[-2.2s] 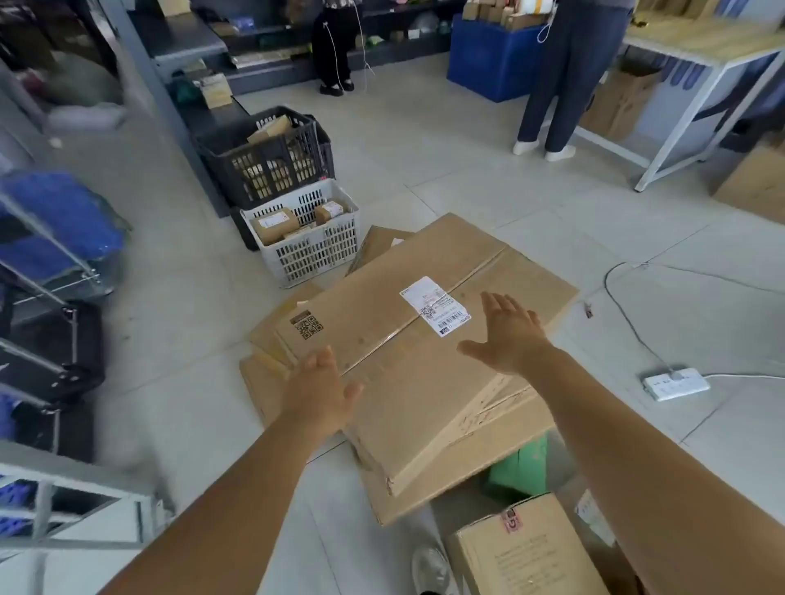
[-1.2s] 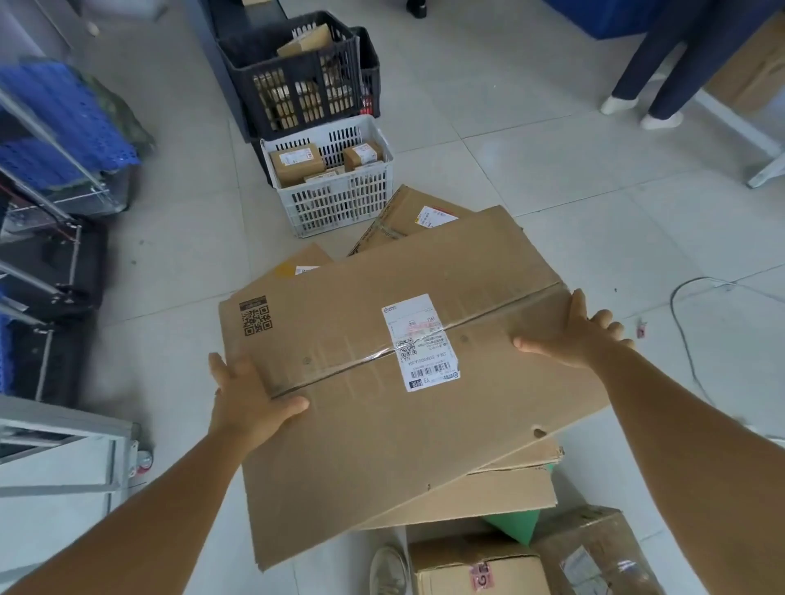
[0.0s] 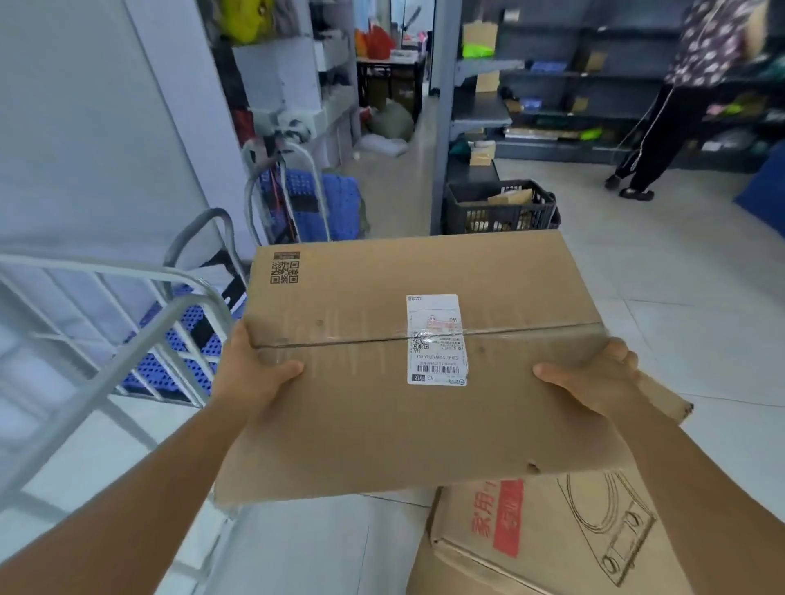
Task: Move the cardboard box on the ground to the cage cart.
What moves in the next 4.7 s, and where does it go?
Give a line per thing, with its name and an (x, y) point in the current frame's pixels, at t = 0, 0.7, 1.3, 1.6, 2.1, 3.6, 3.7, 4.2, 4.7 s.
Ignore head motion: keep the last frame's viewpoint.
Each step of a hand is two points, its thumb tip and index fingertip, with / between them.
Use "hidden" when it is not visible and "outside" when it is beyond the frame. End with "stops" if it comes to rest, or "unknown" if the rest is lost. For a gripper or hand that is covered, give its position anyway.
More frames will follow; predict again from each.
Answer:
cardboard box with QR code and white label: (423, 358) outside outside outside outside (26, 459) (29, 459) (24, 463) outside
left hand: (303, 363)/(258, 324) outside outside outside outside outside outside outside outside
right hand: (530, 365)/(611, 347) (130, 272)/(254, 217) outside outside outside/(31, 315) (90, 411)/(106, 380) (92, 412)/(107, 382) (90, 413)/(103, 381) (3, 429)/(11, 398)

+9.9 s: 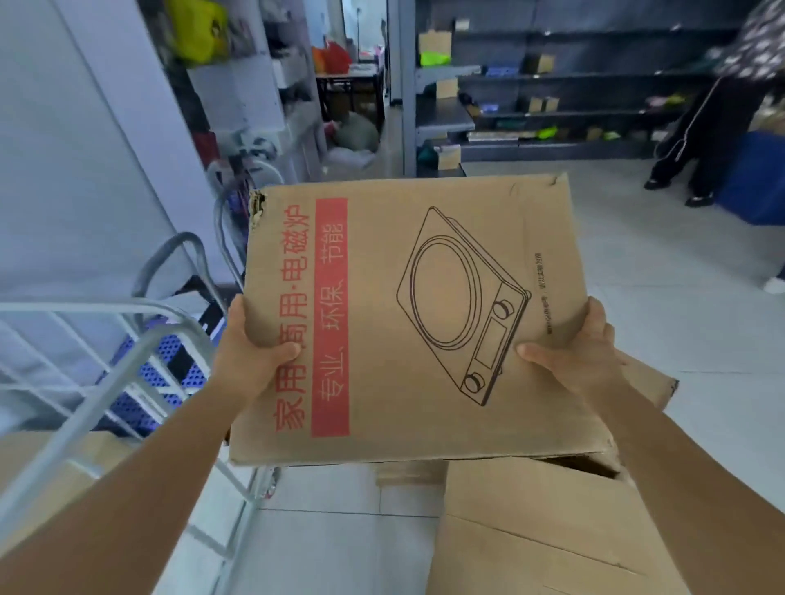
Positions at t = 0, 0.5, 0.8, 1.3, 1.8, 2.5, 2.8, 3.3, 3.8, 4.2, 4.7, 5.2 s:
induction cooker box with red stripe: (415, 321) (19, 253) outside outside outside outside outside outside outside outside outside outside
left hand: (297, 343)/(251, 292) outside outside unknown
right hand: (520, 345)/(587, 297) (251, 255)/(332, 164) outside/(81, 144) outside outside outside outside outside outside outside outside outside

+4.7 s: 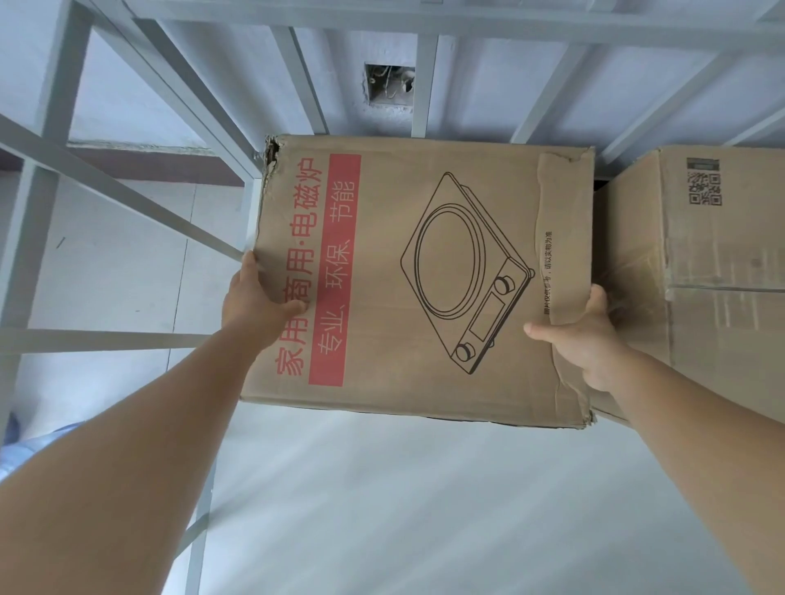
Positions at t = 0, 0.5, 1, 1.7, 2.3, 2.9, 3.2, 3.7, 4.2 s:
left hand: (307, 303)/(256, 251) (354, 339)/(314, 259) unknown
right hand: (520, 329)/(584, 286) (532, 343)/(589, 255) unknown

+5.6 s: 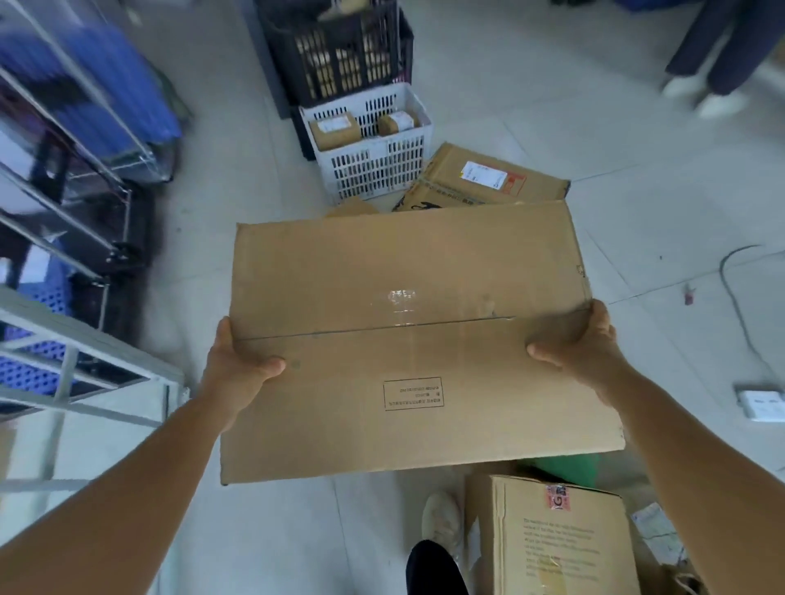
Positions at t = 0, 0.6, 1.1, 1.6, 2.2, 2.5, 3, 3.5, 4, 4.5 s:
plain cardboard box with small rectangular stamp: (415, 341) (98, 233) hidden hidden hidden outside outside outside outside (18, 511)
left hand: (286, 362)/(250, 323) outside unknown
right hand: (525, 347)/(580, 300) (379, 202)/(497, 105) outside unknown

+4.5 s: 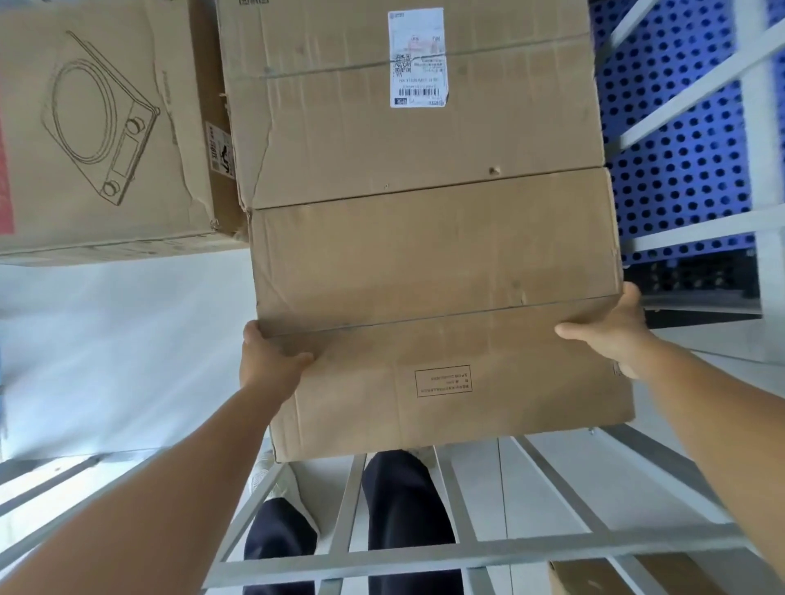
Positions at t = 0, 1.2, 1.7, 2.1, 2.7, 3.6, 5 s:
plain cardboard box with small rectangular stamp: (442, 313) (459, 451) (459, 451) (459, 451) (459, 451) hidden hidden

